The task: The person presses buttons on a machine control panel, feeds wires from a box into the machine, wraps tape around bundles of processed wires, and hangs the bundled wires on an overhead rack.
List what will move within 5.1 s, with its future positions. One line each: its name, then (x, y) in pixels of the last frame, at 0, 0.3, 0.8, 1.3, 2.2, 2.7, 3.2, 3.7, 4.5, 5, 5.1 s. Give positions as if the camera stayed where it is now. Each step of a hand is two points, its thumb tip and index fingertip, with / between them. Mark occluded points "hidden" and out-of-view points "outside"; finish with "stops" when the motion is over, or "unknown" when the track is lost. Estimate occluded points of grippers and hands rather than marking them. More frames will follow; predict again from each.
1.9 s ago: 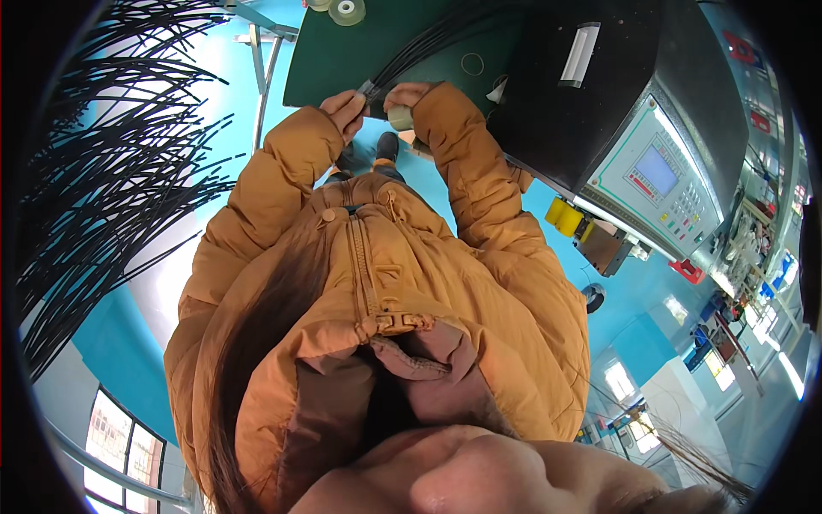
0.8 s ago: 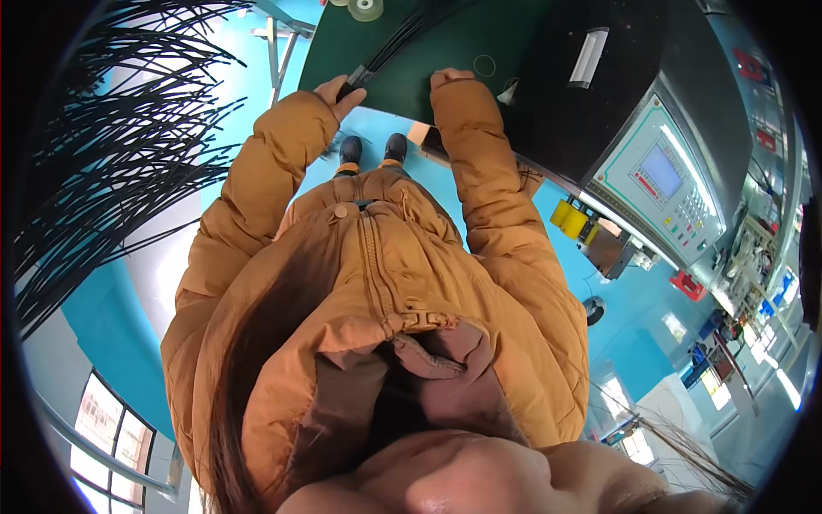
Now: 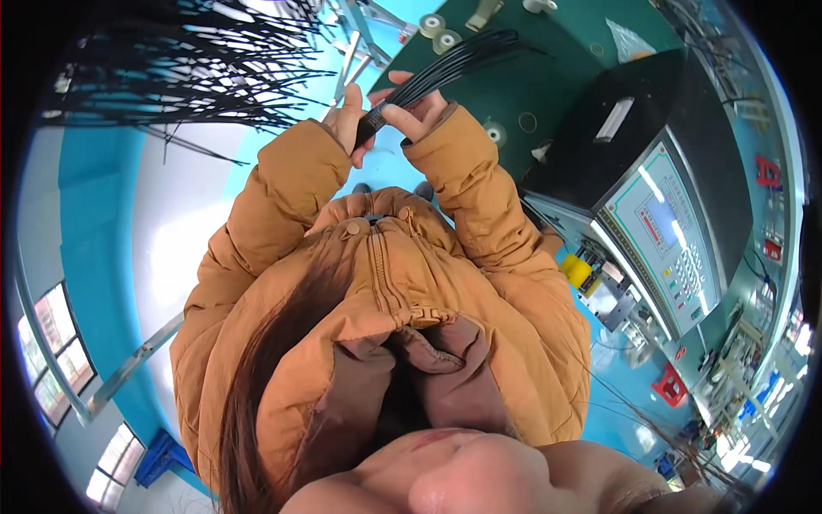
taped bundle of black wires: (430, 77) (307, 83) (57, 330) (100, 103) hidden hidden hidden hidden hidden hidden hidden
left hand: (348, 86)/(364, 144) (248, 134)/(279, 178) unknown
right hand: (396, 105)/(397, 84) (323, 86)/(290, 106) (134, 220)/(140, 199) (299, 203)/(306, 194) (667, 274)/(680, 266) (608, 276)/(618, 262) (447, 281)/(447, 271) (435, 249)/(439, 244) (460, 219)/(460, 216) (528, 217)/(535, 215) (536, 213)/(542, 211)

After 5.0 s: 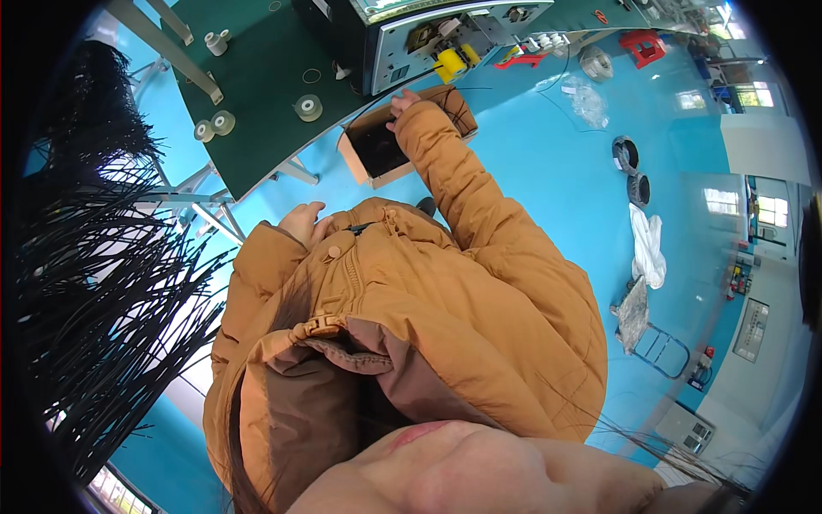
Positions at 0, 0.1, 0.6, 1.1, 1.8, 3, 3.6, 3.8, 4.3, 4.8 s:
loose bunch of cut black wires: hidden hidden (385, 109) (394, 112) (320, 169) (311, 172) (317, 158) (323, 153) (310, 160) (300, 175)
left hand: (328, 220)/(321, 207) (326, 221)/(319, 209) (325, 217)/(319, 204) (330, 210)/(323, 198) (318, 162)/(327, 155) (311, 182)/(319, 173) (320, 156)/(328, 152) (327, 147)/(334, 143) (319, 155)/(327, 155) (305, 174)/(316, 173)
right hand: (391, 101)/(395, 95) (391, 92)/(393, 88) (403, 78)/(392, 84) (399, 92)/(390, 99) (354, 180)/(346, 172) (399, 80)/(393, 84) (391, 124)/(387, 125) (366, 178)/(356, 173) (370, 158)/(363, 152) (403, 78)/(394, 81)

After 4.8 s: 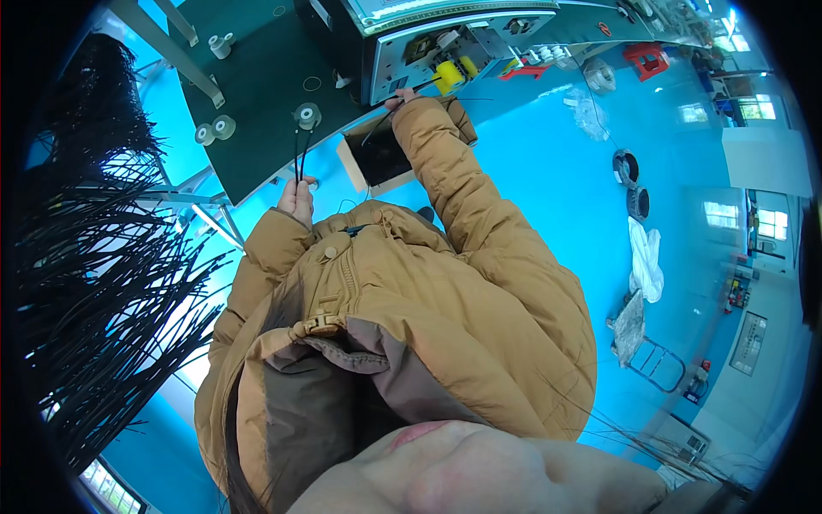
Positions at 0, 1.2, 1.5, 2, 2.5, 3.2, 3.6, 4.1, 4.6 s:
loose bunch of cut black wires: (298, 184) (318, 165) (328, 160) (303, 183) (307, 177) (310, 177) (306, 163) (314, 164) (301, 167)
left hand: (303, 183)/(313, 183) (323, 160)/(331, 158) (331, 159)/(341, 159) (308, 178)/(318, 182) (312, 177)/(320, 177) (318, 176)/(323, 180) (313, 156)/(324, 157) (306, 145)/(320, 149) (302, 157)/(315, 169)
right hand: (402, 89)/(394, 92) (358, 170)/(358, 167) (345, 202)/(336, 189) (386, 105)/(387, 101) (392, 99)/(382, 106) (396, 117)/(391, 118) (342, 186)/(340, 179) (333, 209)/(332, 193) (397, 95)/(393, 95)

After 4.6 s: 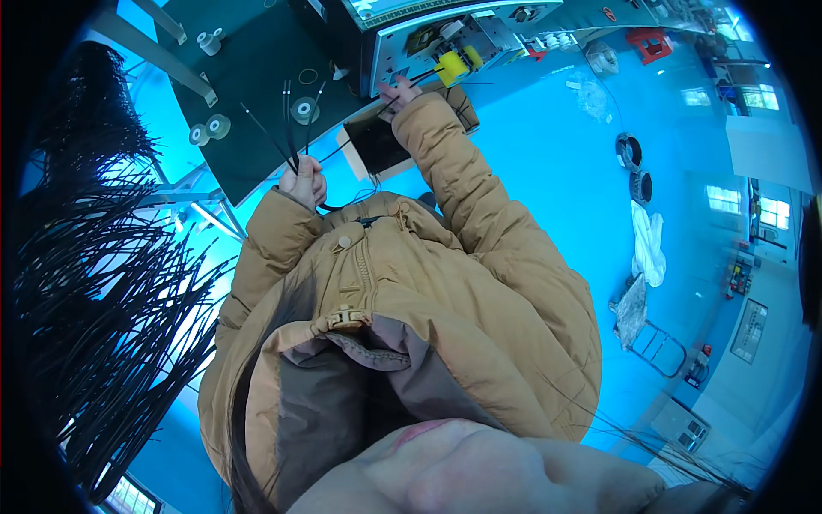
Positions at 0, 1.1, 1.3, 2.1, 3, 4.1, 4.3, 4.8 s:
loose bunch of cut black wires: (301, 167) (310, 160) (319, 158) (309, 174) (315, 167) (303, 171) stops
left hand: (302, 156)/(315, 168) (321, 150)/(332, 148) (327, 152)/(338, 150) (318, 165)/(329, 169) (328, 160)/(337, 162) (316, 162)/(321, 152) (315, 165)/(322, 160) (319, 162)/(331, 162)
right hand: (398, 84)/(394, 84) (372, 167)/(368, 164) (360, 197)/(350, 188) (398, 86)/(399, 84) (371, 141)/(368, 143) (385, 106)/(388, 101) (389, 86)/(387, 86) (394, 94)/(384, 101)

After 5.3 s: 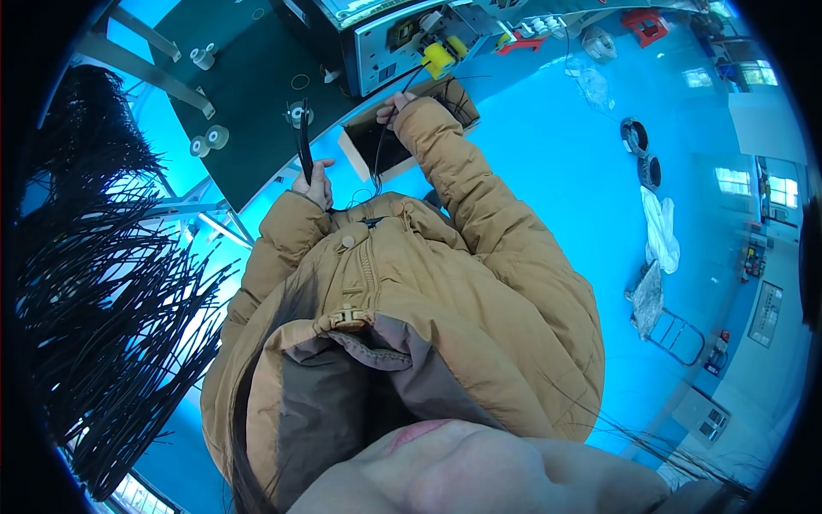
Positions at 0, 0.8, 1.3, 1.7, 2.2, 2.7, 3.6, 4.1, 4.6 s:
right hand: (400, 92)/(388, 99) (348, 181)/(349, 175) (386, 83)/(383, 82) (387, 97)/(380, 105) (380, 113)/(377, 121) (358, 189)/(354, 184) (389, 79)/(384, 80) (385, 101)/(380, 107) (395, 110)/(387, 118)

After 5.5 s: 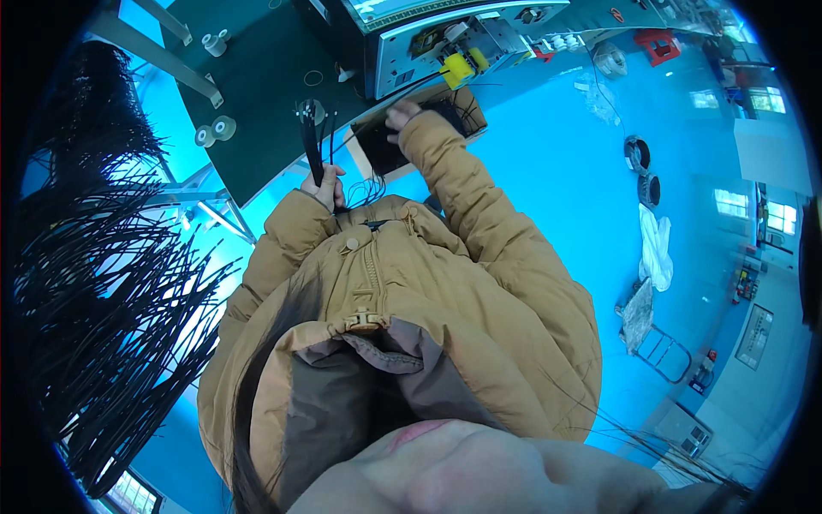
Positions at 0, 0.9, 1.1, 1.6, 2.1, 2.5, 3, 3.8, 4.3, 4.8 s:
right hand: (394, 112)/(394, 106) (384, 114)/(379, 118) (388, 115)/(382, 120) (384, 155)/(381, 156) (364, 184)/(364, 174) (394, 87)/(391, 84) (399, 103)/(390, 107) (389, 156)/(385, 149) (355, 197)/(354, 186) (405, 87)/(401, 85)

